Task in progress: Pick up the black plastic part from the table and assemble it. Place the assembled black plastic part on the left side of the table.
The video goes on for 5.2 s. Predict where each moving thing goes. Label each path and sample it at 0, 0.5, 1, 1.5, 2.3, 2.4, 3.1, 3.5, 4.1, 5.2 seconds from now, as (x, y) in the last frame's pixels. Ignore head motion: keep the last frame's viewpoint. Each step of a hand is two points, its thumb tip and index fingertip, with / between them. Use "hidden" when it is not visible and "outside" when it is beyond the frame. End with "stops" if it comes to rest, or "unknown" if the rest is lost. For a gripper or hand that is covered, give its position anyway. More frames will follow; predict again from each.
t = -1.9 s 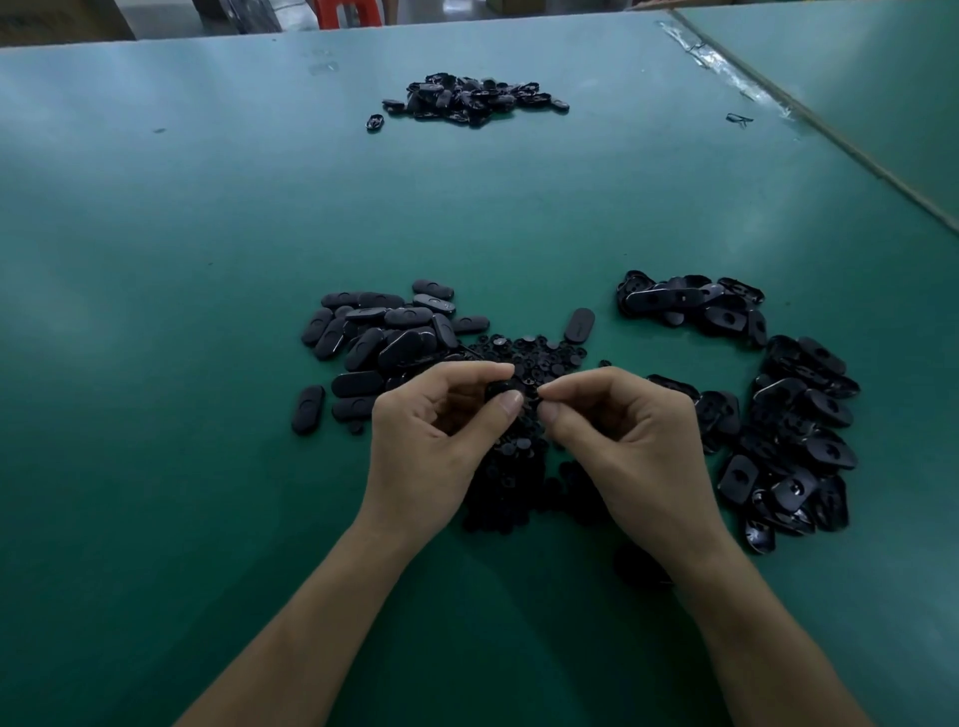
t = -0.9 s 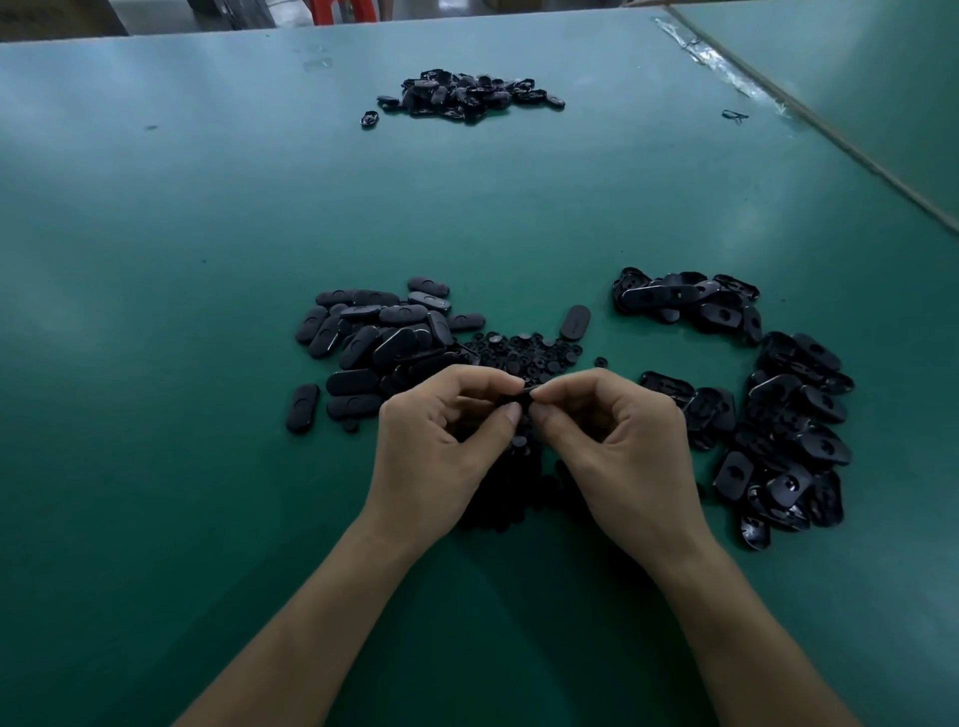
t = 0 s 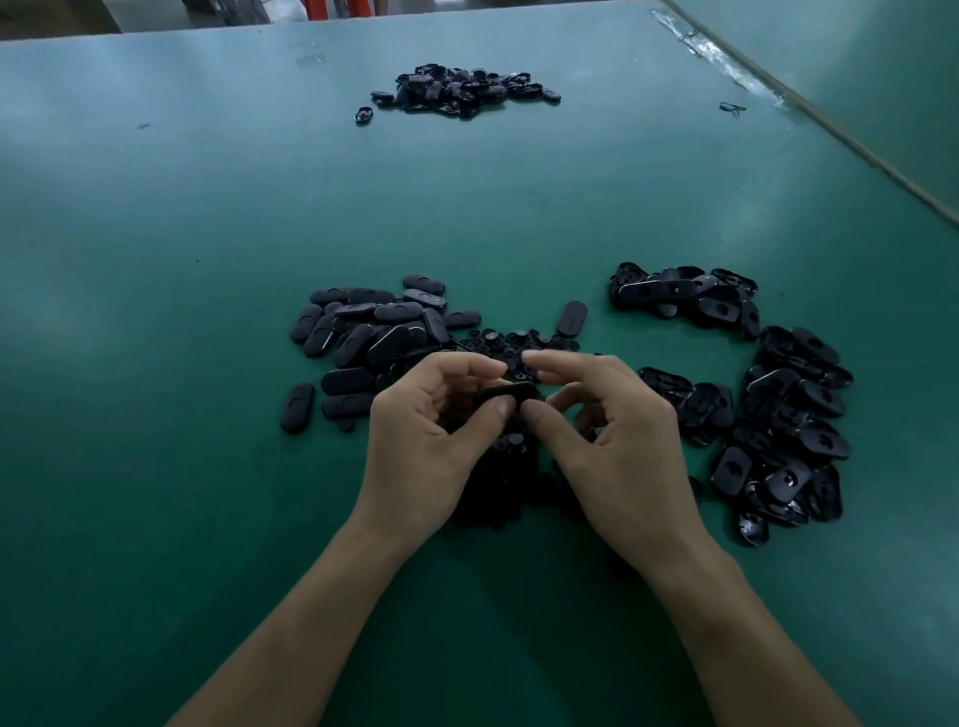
black oval plastic shell: (508, 393) (519, 398) (516, 404) (497, 371) (353, 377) (353, 378) stops
black oval plastic shell: (665, 382) (665, 382) (665, 382) (661, 384) (631, 357) (595, 370) (515, 389) (506, 381) (491, 375) (500, 387)
left hand: (507, 402)/(504, 371) (519, 408)/(513, 365) (517, 414)/(506, 378) (486, 381)/(482, 369) (383, 345)/(371, 312) (398, 338)/(397, 323) (504, 399)/(505, 377) (494, 394)/(492, 362) (484, 385)/(482, 361) (493, 394)/(494, 374)
right hand: (525, 406)/(518, 362) (529, 411)/(530, 399) (529, 411)/(527, 399) (644, 379)/(666, 348) (617, 354)/(628, 349) (576, 371)/(594, 367) (529, 402)/(525, 382) (543, 396)/(539, 370) (524, 423)/(538, 410) (530, 403)/(544, 412)

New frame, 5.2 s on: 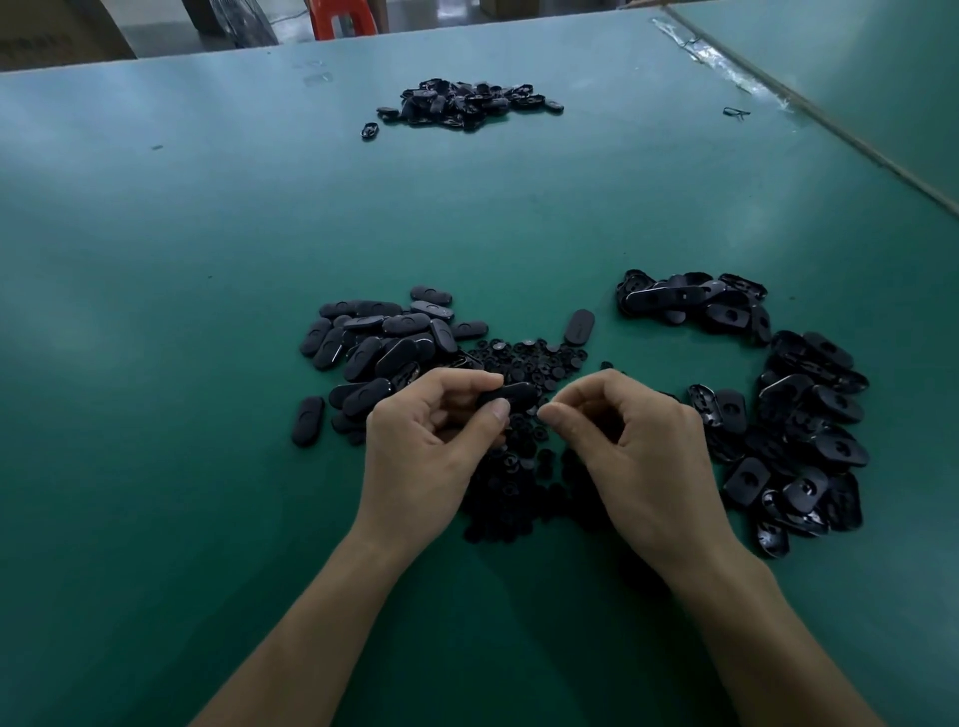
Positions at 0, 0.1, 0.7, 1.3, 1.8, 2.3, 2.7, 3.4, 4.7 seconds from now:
black oval plastic shell: (508, 397) (508, 396) (517, 398) (519, 410) (517, 412) (519, 410) (515, 406) (518, 414) hidden
black oval plastic shell: (703, 403) (703, 403) (703, 403) (703, 403) (703, 403) (703, 403) (703, 403) (703, 403) (695, 380)
left hand: (501, 404)/(502, 383) (501, 405)/(502, 384) (506, 408)/(506, 384) (519, 421)/(525, 393) (519, 422)/(527, 394) (522, 419)/(526, 392) (521, 419)/(517, 385) (522, 427)/(519, 395) (379, 361)/(343, 322)
right hand: (538, 412)/(553, 421) (532, 419)/(550, 421) (546, 398)/(546, 386) (535, 420)/(528, 411) (531, 420)/(521, 410) (534, 418)/(531, 402) (531, 423)/(525, 397) (531, 423)/(530, 420) (705, 379)/(674, 347)

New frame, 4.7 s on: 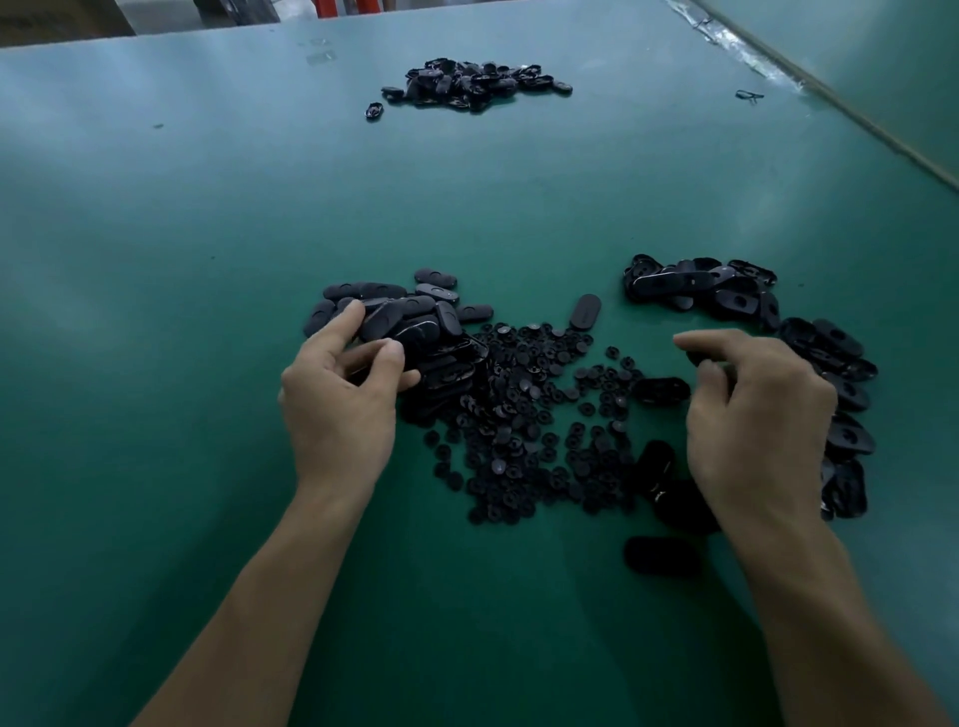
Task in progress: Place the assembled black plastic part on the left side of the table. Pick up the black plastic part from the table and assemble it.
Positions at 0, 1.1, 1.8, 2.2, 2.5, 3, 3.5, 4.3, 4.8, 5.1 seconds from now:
black oval plastic shell: (704, 364) (536, 387) (514, 375) (504, 382) (526, 384) (526, 385) (522, 384) (499, 384) (521, 385) (527, 386)
small black round plastic button: hidden hidden hidden (577, 378) (567, 378) (561, 368) (560, 368) (553, 368) hidden hidden
left hand: (385, 344)/(348, 304) (518, 397)/(527, 378) (504, 392)/(508, 364) (510, 390)/(510, 344) (513, 393)/(515, 358) (499, 383)/(511, 361) (509, 388)/(501, 367) (506, 380)/(494, 352) (513, 381)/(514, 365) (523, 399)/(519, 370)
right hand: (714, 364)/(683, 332) (556, 386)/(548, 364) (566, 402)/(563, 394) (581, 368)/(575, 379) (568, 385)/(561, 363) (566, 369)/(562, 364) (560, 372)/(560, 365) (551, 374)/(549, 358) (536, 389)/(535, 375) (541, 392)/(535, 377)

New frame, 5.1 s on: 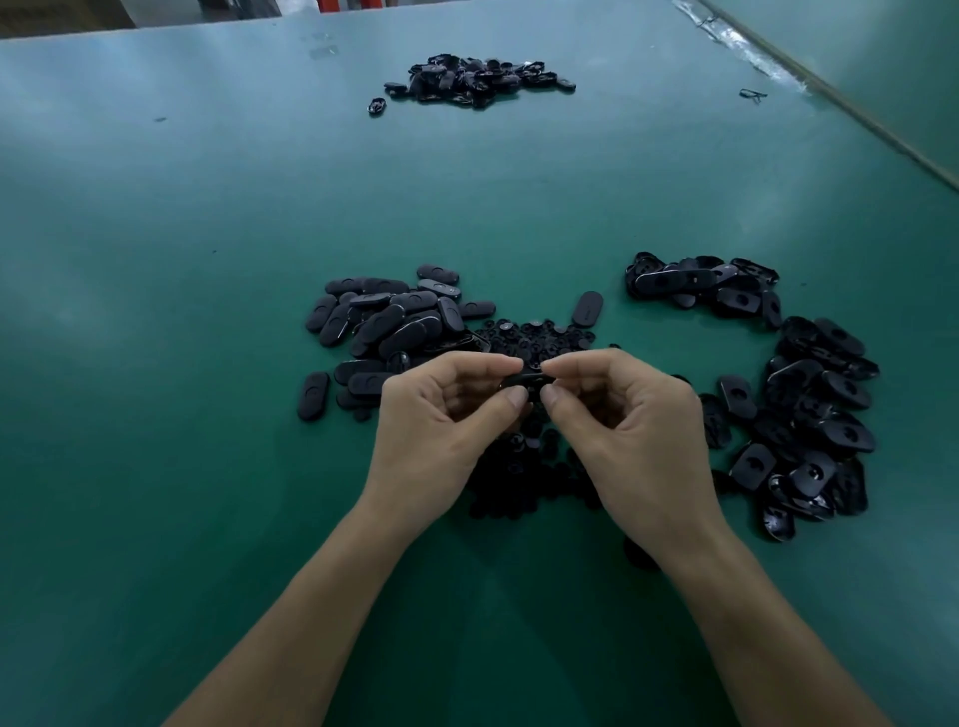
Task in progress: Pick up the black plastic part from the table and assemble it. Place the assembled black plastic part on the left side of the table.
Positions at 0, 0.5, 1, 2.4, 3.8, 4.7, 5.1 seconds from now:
black oval plastic shell: (529, 381) (528, 385) (518, 388) (526, 396) (521, 369) (447, 343) (419, 333)
black oval plastic shell: hidden hidden (667, 386) hidden (645, 387) (564, 369) (537, 373)
left hand: (524, 394)/(521, 366) (529, 402)/(526, 374) (528, 401)/(525, 377) (532, 409)/(526, 382) (507, 374)/(506, 356) (455, 346)/(458, 327) (524, 389)/(527, 363)
right hand: (542, 388)/(537, 372) (541, 398)/(535, 393) (540, 400)/(522, 378) (539, 405)/(536, 392) (633, 389)/(620, 357) (576, 371)/(579, 346) (555, 377)/(558, 359)

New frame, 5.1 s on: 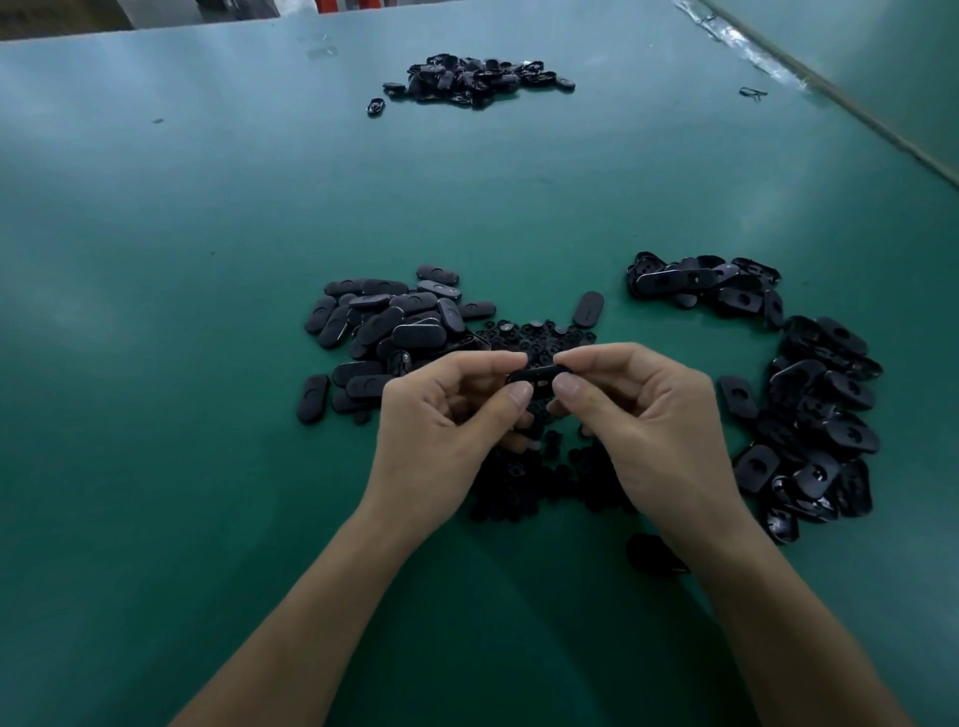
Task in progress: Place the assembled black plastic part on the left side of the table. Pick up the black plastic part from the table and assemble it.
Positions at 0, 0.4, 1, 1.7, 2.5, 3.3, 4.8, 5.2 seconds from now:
black oval plastic shell: (538, 375) (511, 362) (505, 366) (527, 385) (523, 395) (515, 384) (527, 389) (530, 394)
left hand: (525, 390)/(527, 365) (495, 367)/(502, 356) (491, 367)/(494, 349) (520, 397)/(523, 373) (525, 408)/(532, 380) (517, 397)/(513, 372) (523, 402)/(525, 379) (531, 403)/(529, 369)
right hand: (556, 378)/(560, 360) (529, 421)/(528, 392) (548, 391)/(551, 398) (541, 393)/(536, 380) (538, 405)/(525, 391) (535, 404)/(522, 381) (541, 400)/(532, 369) (539, 409)/(540, 398)

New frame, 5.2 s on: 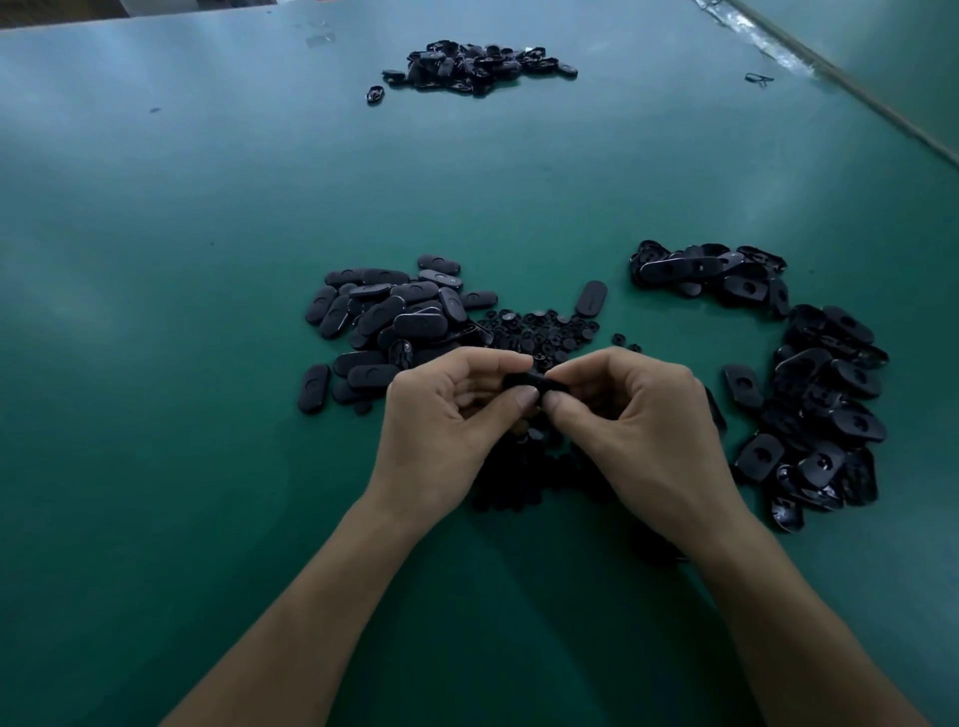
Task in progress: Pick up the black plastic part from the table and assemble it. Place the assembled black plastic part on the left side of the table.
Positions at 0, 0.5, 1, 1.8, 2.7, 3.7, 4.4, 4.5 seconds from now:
black oval plastic shell: (533, 382) (529, 384) (500, 355) hidden (415, 325) stops
black oval plastic shell: (743, 387) (743, 387) (728, 382) (706, 376) (524, 369) (509, 365) (509, 372) (515, 371)
left hand: (535, 392)/(532, 358) (532, 395)/(522, 365) (489, 362)/(491, 344) (459, 344)/(369, 283) (513, 367)/(507, 355) (518, 363)/(506, 341) (508, 361)/(502, 342) (506, 362)/(503, 347)
right hand: (542, 398)/(543, 387) (539, 395)/(541, 383) (633, 358)/(640, 326) (699, 376)/(692, 327) (547, 385)/(547, 365) (530, 410)/(540, 400) stops

